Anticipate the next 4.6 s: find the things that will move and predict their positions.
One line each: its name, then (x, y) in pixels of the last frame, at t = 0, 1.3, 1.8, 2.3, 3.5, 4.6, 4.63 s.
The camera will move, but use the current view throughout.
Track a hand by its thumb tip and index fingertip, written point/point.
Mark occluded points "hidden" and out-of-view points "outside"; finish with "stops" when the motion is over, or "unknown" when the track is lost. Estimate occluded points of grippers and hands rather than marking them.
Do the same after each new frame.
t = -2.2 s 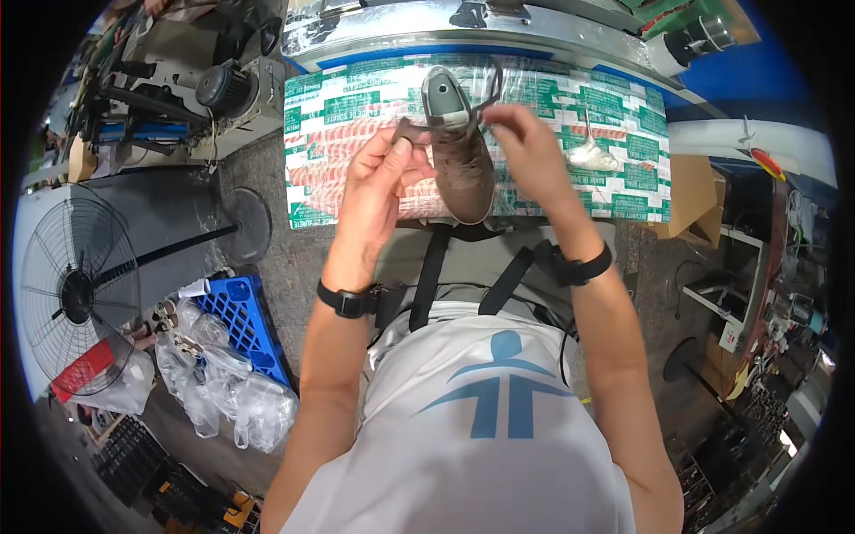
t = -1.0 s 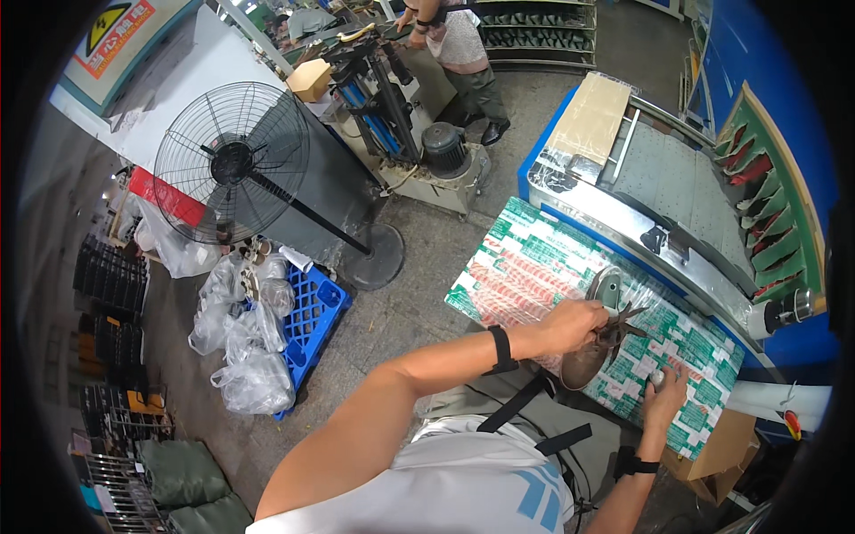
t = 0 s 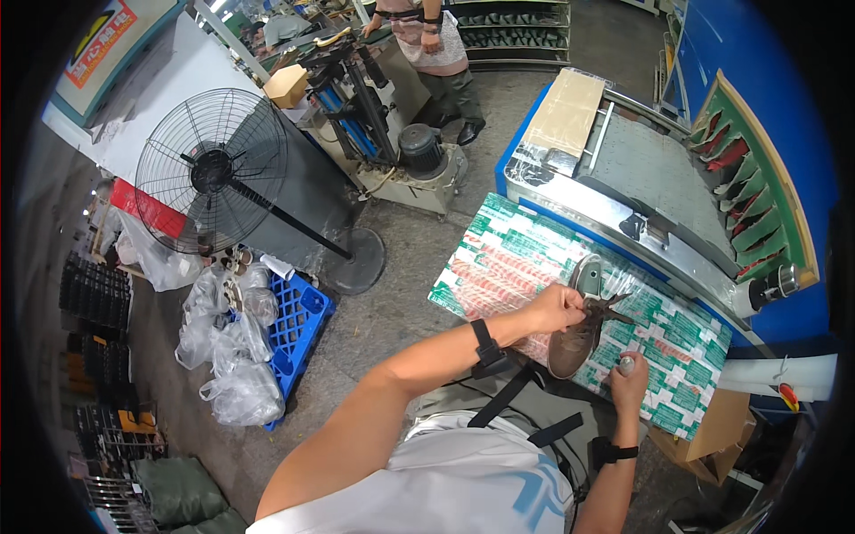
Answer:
white-handled awl: (627, 364) (603, 322) (642, 329) (709, 370) (546, 392) (601, 388) (603, 399)
left hand: (579, 321)/(578, 317) (584, 321)/(586, 304) (571, 310)/(577, 291) (565, 225)/(552, 181) (589, 305)/(602, 266) (587, 301)/(593, 251) (587, 301)/(593, 252)
right hand: (618, 369)/(626, 359) (594, 319)/(605, 307) (629, 320)/(636, 312) (734, 351)/(716, 345) (522, 403)/(536, 363) (583, 394)/(609, 354) (586, 406)/(611, 366)

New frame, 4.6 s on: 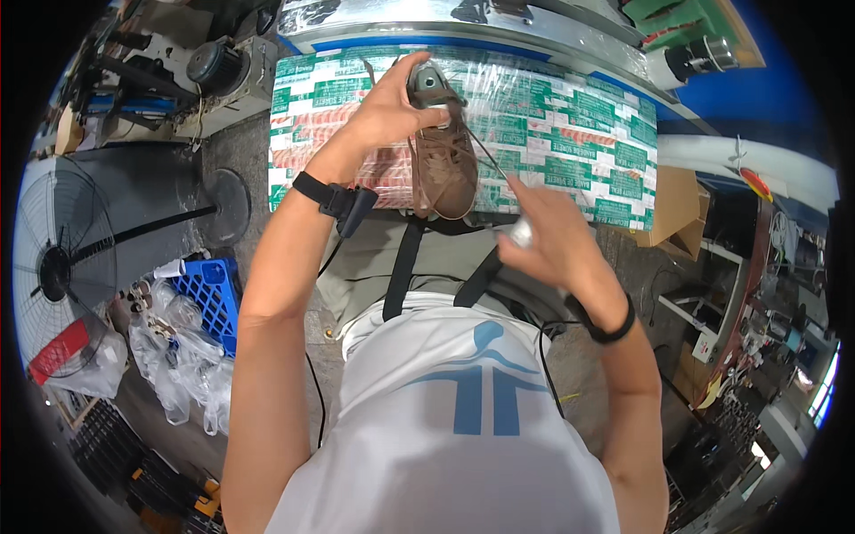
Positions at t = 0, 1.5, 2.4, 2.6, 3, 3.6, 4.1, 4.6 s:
brown lace-up shoe: (442, 144) (435, 134) (446, 134) (444, 130) outside outside outside outside
white-handled awl: (521, 232) (447, 207) (549, 140) (550, 146) (557, 149) (549, 149) (545, 139) (540, 137)
left hand: (446, 114)/(429, 55) (451, 118)/(432, 54) (465, 152)/(426, 118) (440, 145)/(428, 132) outside outside (350, 115)/(333, 90) (345, 111)/(325, 90)
right hand: (506, 241)/(515, 180) (436, 213)/(439, 152) (538, 139)/(567, 100) (539, 145)/(571, 106) (545, 148)/(579, 110) (535, 148)/(568, 111) (530, 136)/(572, 102) (527, 133)/(571, 102)

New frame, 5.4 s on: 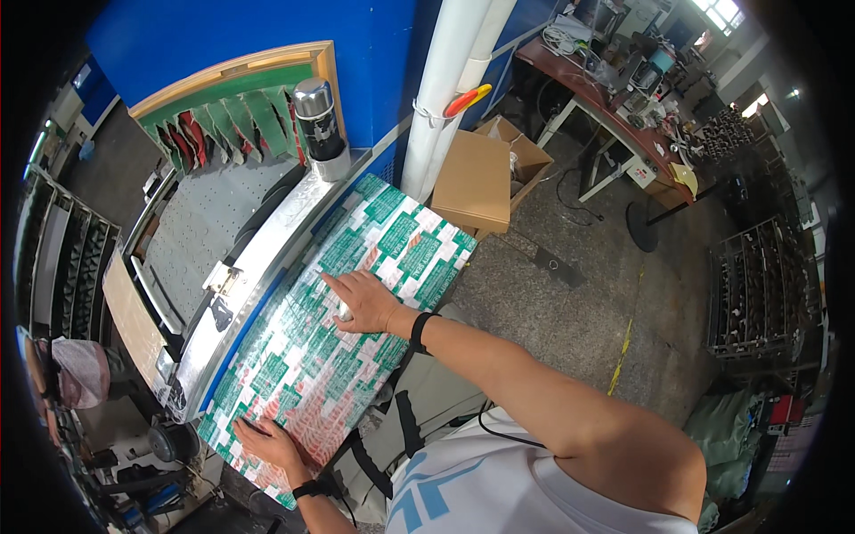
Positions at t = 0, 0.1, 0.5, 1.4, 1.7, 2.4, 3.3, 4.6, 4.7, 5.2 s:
white-handled awl: (345, 312) (344, 313) (345, 311) (357, 302) stops
left hand: (259, 420)/(237, 420) (259, 420)/(237, 419) (260, 419)/(238, 419) (276, 412)/(247, 414) stops
right hand: (339, 320)/(327, 271) (338, 320)/(326, 271) (340, 319)/(328, 271) (355, 310)/(340, 271) (351, 302)/(332, 264) stops

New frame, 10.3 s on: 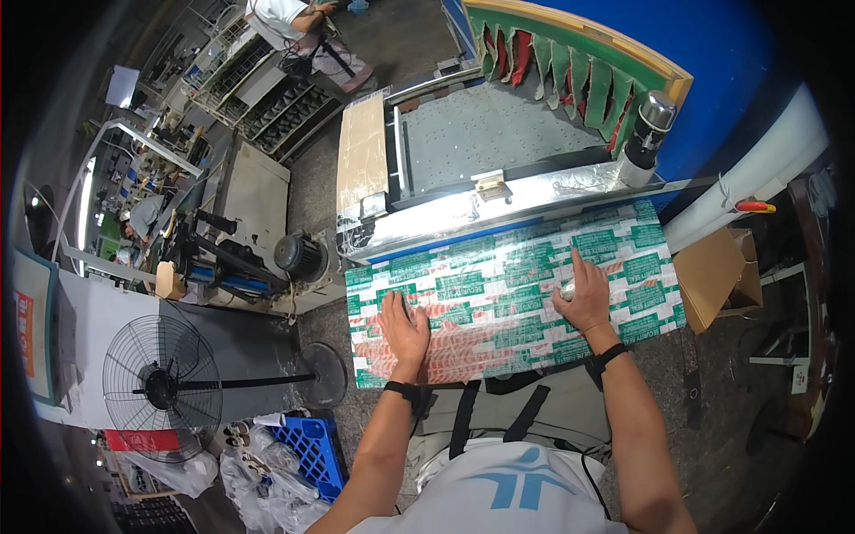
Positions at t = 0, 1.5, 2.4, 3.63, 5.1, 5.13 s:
white-handled awl: (566, 291) (567, 290) (567, 292) (571, 290) (583, 261) (585, 259)
right hand: (560, 289)/(577, 249) (560, 290)/(577, 249) (560, 290)/(577, 248) (563, 288)/(581, 248) (577, 269)/(593, 245) (579, 268)/(594, 245)

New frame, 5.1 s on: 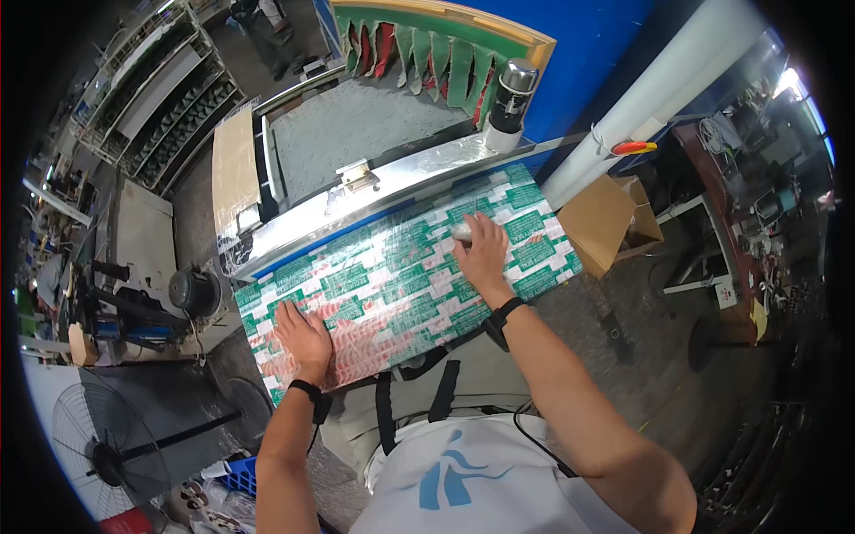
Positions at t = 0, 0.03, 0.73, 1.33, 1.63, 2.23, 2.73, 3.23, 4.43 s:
white-handled awl: (462, 232) (464, 230) (498, 156) (501, 165) (510, 176) (503, 181) (503, 166) (491, 167) (504, 236)
right hand: (458, 241)/(469, 215) (459, 241)/(470, 215) (479, 157)/(488, 154) (484, 160)/(487, 157) (490, 170)/(493, 166) (484, 178)/(486, 174) (481, 163)/(485, 162) (470, 161)/(474, 165) (515, 179)/(512, 184)

